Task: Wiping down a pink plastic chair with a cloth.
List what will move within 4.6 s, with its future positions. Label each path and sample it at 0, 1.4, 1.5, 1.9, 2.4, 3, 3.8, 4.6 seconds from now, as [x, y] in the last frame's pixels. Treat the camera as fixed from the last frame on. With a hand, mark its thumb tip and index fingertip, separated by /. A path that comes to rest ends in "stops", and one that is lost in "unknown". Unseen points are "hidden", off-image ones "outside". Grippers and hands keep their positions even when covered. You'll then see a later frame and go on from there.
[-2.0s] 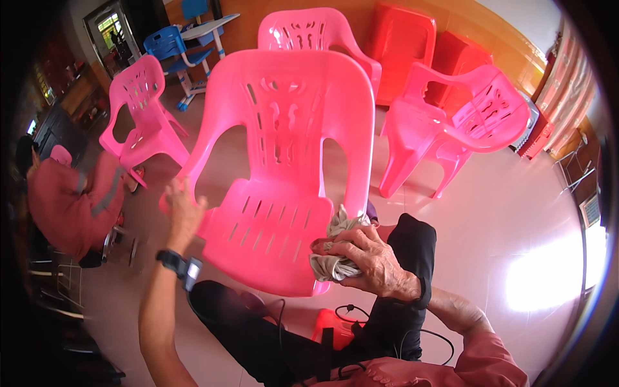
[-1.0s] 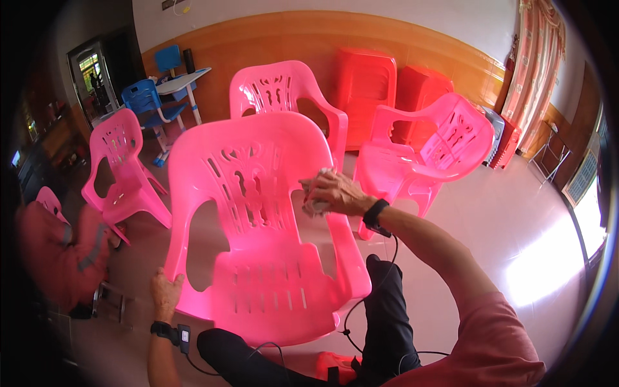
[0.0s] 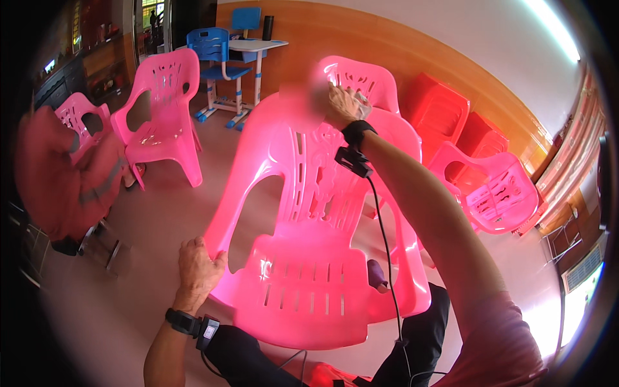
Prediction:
grey cleaning cloth: [356, 103] [296, 218] [306, 223] [326, 144] [325, 218] [332, 206] [254, 132] [342, 172]
left hand: [220, 254]/[203, 247] [217, 251]/[201, 245] [217, 250]/[202, 244] [216, 249]/[200, 242] [215, 247]/[201, 240] [217, 245]/[201, 238] [217, 244]/[198, 238] [211, 244]/[189, 234]
right hand: [312, 101]/[316, 95] [302, 221]/[293, 216] [306, 214]/[299, 210] [334, 156]/[330, 136] [317, 209]/[313, 203] [338, 205]/[336, 189] [241, 159]/[236, 150] [333, 157]/[337, 151]

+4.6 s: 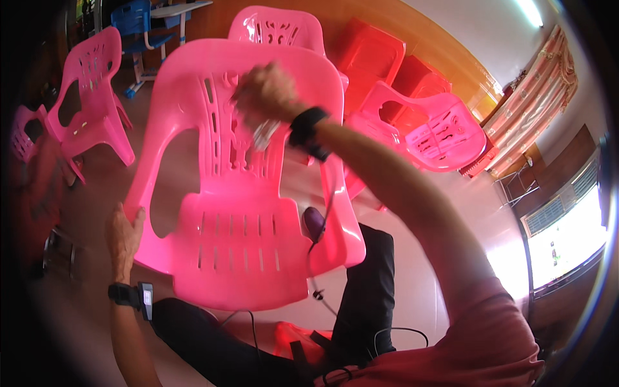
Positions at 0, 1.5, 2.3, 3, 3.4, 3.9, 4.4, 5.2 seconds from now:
pink plastic armchair: [240, 180] [232, 188] [232, 186] [230, 191] [225, 194] [233, 186] [205, 185] [211, 190]
grey cleaning cloth: [255, 114] [258, 190] [231, 222] [206, 214] [181, 258] [219, 312] [229, 301] [265, 231]
left hand: [140, 212]/[121, 207] [140, 208]/[121, 201] [142, 210]/[119, 207] [148, 205]/[124, 201] [147, 202]/[123, 198] [135, 218]/[123, 213] [120, 245]/[95, 242] [125, 231]/[108, 231]
right hand: [244, 99]/[249, 93] [265, 185]/[259, 180] [229, 209]/[226, 201] [205, 195]/[204, 188] [176, 250]/[171, 234] [236, 318]/[225, 306] [224, 284]/[218, 276] [272, 240]/[274, 232]

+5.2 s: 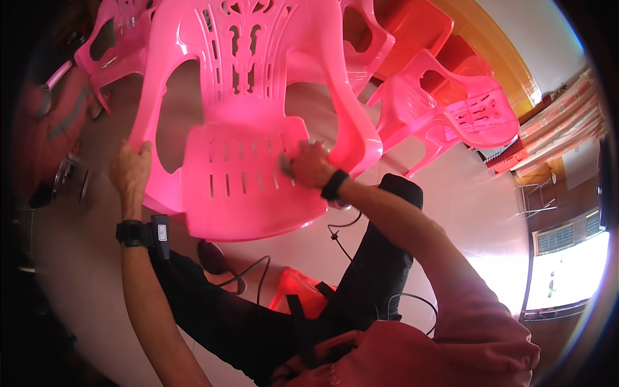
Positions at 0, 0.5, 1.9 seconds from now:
grey cleaning cloth: [290, 164] [301, 229] [356, 153]
right hand: [296, 175]/[299, 168] [300, 244]/[299, 240] [336, 170]/[336, 162]

